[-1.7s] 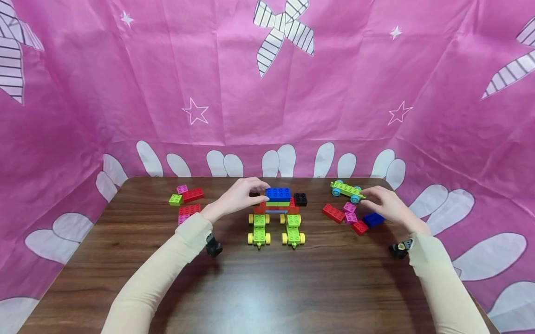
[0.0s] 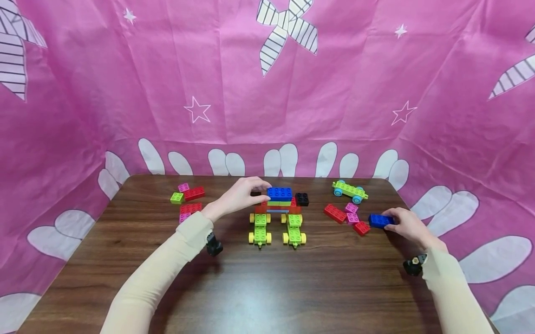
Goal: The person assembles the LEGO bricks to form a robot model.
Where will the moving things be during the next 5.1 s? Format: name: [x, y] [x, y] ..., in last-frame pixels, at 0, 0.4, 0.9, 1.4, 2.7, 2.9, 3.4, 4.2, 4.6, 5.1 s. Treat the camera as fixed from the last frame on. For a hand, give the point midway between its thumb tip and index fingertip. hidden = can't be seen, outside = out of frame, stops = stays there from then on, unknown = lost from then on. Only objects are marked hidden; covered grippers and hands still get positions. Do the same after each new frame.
blue 2x4 brick: [380, 221] [377, 209] [360, 197] [341, 191] [302, 189] [297, 188] [289, 189] [282, 189] stops
right hand: [392, 223] [388, 213] [371, 201] [353, 194] [310, 192] [305, 191] [296, 192] stops

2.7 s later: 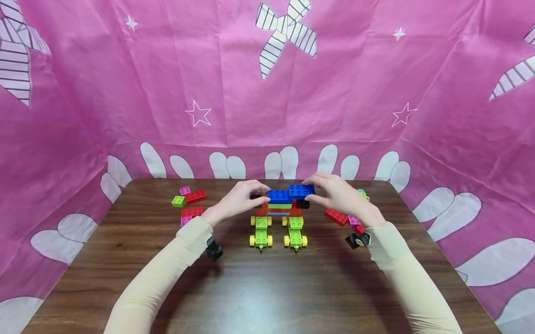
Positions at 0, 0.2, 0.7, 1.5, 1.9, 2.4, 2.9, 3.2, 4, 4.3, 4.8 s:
blue 2x4 brick: [301, 191] [297, 191] [288, 192] [282, 191] stops
right hand: [311, 194] [305, 193] [296, 194] [290, 194] [289, 194] [293, 193] stops

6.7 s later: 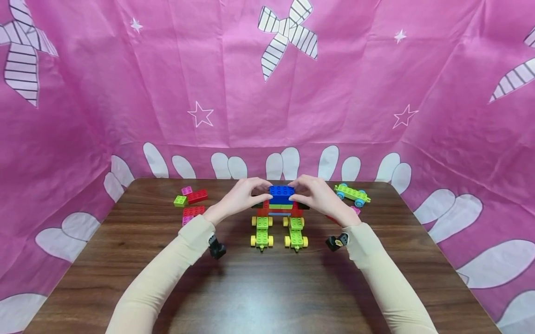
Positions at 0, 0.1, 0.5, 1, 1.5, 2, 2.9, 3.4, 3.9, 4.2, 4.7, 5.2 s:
red 2x4 brick: [197, 197] [197, 197] [197, 197] [197, 197] [197, 197] [197, 197] [197, 197] [205, 192] [206, 194] [205, 195] [206, 196] [207, 190]
left hand: [277, 193] [277, 193] [277, 193] [276, 193] [267, 190] [241, 191] [212, 193] [211, 194] [209, 194] [209, 196] [207, 197] [210, 191]

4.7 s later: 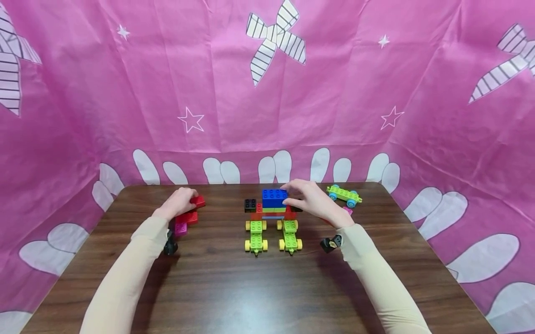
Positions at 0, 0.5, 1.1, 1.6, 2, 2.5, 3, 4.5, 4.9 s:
red 2x4 brick: [197, 201] [199, 195] [206, 189] [214, 189] [222, 190] [234, 187] [244, 186] [262, 189] [264, 191]
left hand: [199, 203] [202, 196] [212, 190] [220, 189] [228, 190] [238, 187] [248, 188] [266, 190] [267, 192]

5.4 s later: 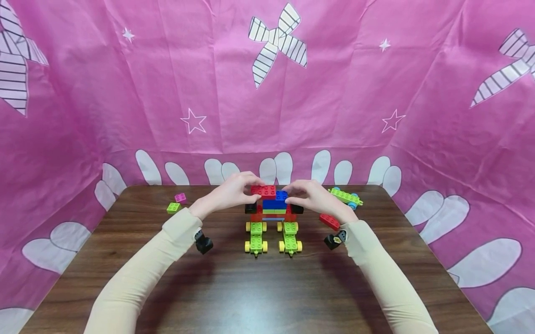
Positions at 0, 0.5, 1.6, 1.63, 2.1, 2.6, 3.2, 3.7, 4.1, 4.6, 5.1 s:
right hand: [289, 198] [289, 198] [289, 198] [289, 198] [289, 198] [289, 198] [289, 198] [289, 199] [289, 199] [292, 199] [304, 199]

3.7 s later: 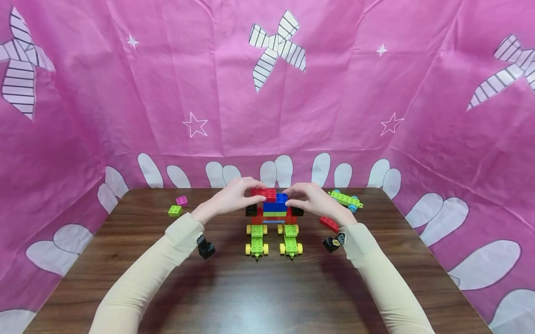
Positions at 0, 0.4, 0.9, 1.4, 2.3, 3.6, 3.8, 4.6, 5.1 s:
red 2x4 brick: [329, 224] [329, 224] [329, 224] [329, 224] [328, 221] [323, 230] [323, 230] [324, 227] [324, 206]
left hand: [271, 195] [272, 195] [265, 195] [259, 195] stops
right hand: [289, 201] [289, 201] [292, 201] [303, 200] [329, 225] [329, 234] [330, 235] [332, 229] [332, 208]

